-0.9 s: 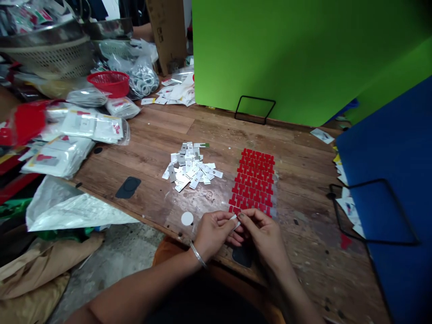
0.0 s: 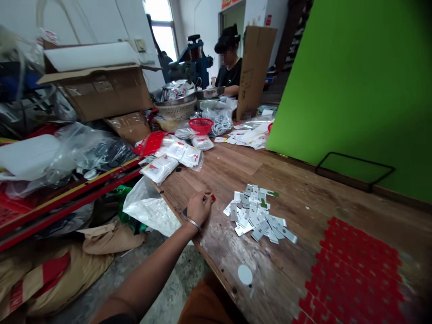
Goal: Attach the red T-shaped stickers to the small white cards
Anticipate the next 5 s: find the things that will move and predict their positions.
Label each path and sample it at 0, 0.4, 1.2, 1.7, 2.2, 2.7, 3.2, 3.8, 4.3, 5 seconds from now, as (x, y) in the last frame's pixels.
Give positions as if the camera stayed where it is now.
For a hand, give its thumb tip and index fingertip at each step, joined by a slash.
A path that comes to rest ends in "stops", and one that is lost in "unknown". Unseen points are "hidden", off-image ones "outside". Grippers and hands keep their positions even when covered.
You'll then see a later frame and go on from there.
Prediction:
red plastic basket: (200, 125) (200, 125) (212, 122) (210, 176) stops
clear sheet of red T-shaped stickers: (354, 283) (354, 283) (354, 283) (356, 300) outside (358, 291) (352, 286) (358, 289) (367, 292) (367, 292)
small white card: (211, 198) (213, 170) (215, 126) (213, 182) stops
left hand: (209, 198)/(210, 193) (204, 148)/(205, 148) (214, 135)/(210, 133) (225, 201)/(225, 195) outside outside outside outside (271, 238)/(266, 230) (277, 240)/(273, 240)

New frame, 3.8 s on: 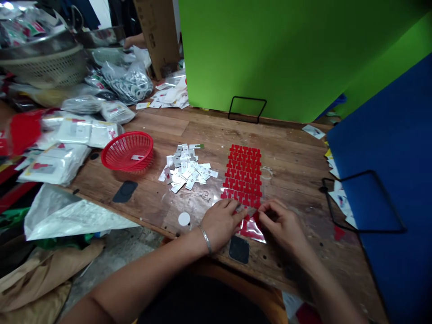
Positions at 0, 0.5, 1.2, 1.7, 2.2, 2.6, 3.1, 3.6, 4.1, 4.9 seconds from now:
small white card: hidden hidden (190, 180) (228, 204) (234, 212) (234, 214) (234, 215) stops
red T-shaped sticker: (257, 214) (254, 210) (238, 217) (249, 215) (240, 216) stops
left hand: (243, 227)/(249, 210) (200, 183)/(195, 178) (197, 182)/(198, 183) (231, 207)/(233, 206) (247, 222)/(245, 212) (245, 225)/(244, 210) (243, 226)/(244, 212) (243, 225)/(244, 213) (241, 223)/(244, 212) (240, 221)/(244, 211)
right hand: (261, 211)/(261, 215) (254, 210)/(263, 209) (240, 215)/(247, 213) (251, 213)/(257, 213) (242, 214)/(248, 214) stops

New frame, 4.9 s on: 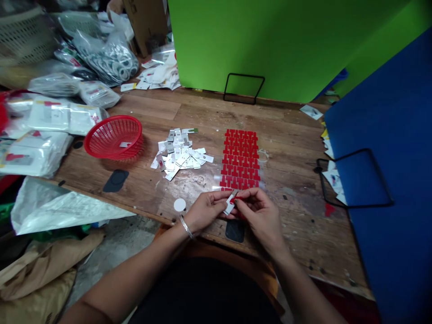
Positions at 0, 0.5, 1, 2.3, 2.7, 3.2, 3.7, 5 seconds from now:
clear sheet of red T-shaped stickers: (240, 166) (240, 166) (240, 166) (236, 172) (240, 174) (242, 172) stops
small white card: (231, 202) (231, 201) (234, 197) (151, 142) (117, 148) stops
red T-shaped sticker: (234, 201) (233, 199) (236, 195) (148, 138) hidden hidden hidden hidden
left hand: (236, 203)/(240, 194) (238, 202)/(239, 194) (241, 202)/(237, 193) (150, 146)/(151, 140) (175, 157)/(173, 154) (240, 203)/(241, 193) (239, 210)/(246, 195) (187, 159)/(183, 155)
right hand: (235, 198)/(241, 197) (235, 200)/(239, 199) (243, 195)/(243, 197) (239, 194)/(237, 190) (265, 195)/(265, 192) (263, 201)/(258, 203) (255, 208)/(253, 211) (261, 219)/(266, 217)

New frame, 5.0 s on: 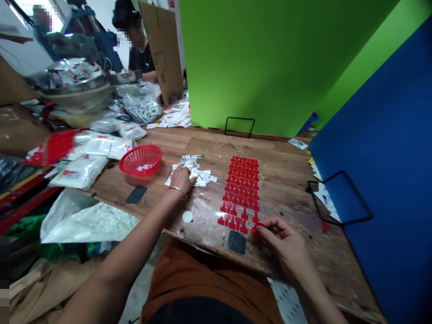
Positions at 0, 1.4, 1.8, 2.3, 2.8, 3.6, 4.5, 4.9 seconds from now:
small white card: hidden (206, 206) (206, 201) (225, 210) (225, 211) (226, 211) (230, 210) (226, 212)
red T-shaped sticker: (255, 231) (230, 207) (229, 210) (226, 208) (226, 209) (227, 208) (231, 206) (226, 208)
left hand: (196, 178)/(192, 175) (203, 202)/(205, 203) (206, 198)/(206, 200) (231, 212)/(231, 205) (230, 213)/(232, 206) (231, 207)/(230, 206) (234, 207)/(232, 206) (228, 207)/(230, 207)
right hand: (257, 225)/(263, 227) (230, 203)/(235, 206) (230, 205)/(235, 206) (227, 204)/(233, 207) (227, 207)/(232, 209) (229, 208)/(230, 208) (232, 203)/(241, 202) (228, 203)/(229, 210)

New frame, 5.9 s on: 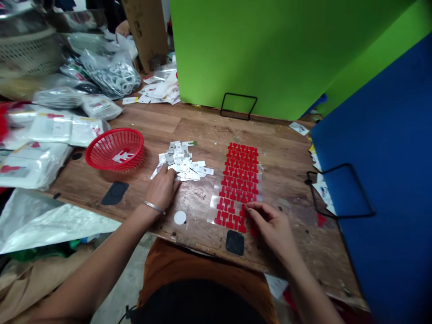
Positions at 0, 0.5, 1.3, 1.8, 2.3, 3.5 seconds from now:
small white card: hidden (190, 192) (190, 197) (196, 195) (208, 202) (218, 206)
left hand: (180, 180)/(176, 177) (192, 191)/(189, 181) (217, 225)/(221, 215) (197, 201)/(201, 194) (209, 205)/(208, 199) (224, 211)/(223, 204)
right hand: (250, 208)/(246, 206) (234, 216)/(230, 219) (228, 214)/(225, 219) (233, 213)/(239, 212) (220, 207)/(227, 207) (221, 209)/(226, 207)

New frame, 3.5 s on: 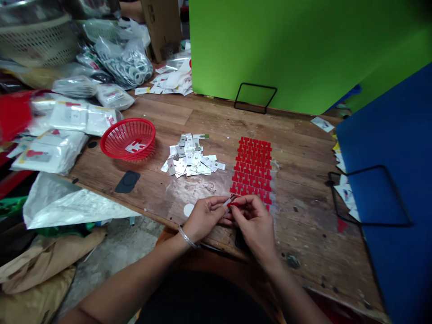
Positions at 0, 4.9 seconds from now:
stack of red sticker sheets: (15, 113) (224, 112)
small white card: (229, 202) (133, 140)
left hand: (237, 207)/(235, 200) (243, 120)/(243, 122)
right hand: (232, 204)/(237, 204) (268, 209)/(262, 211)

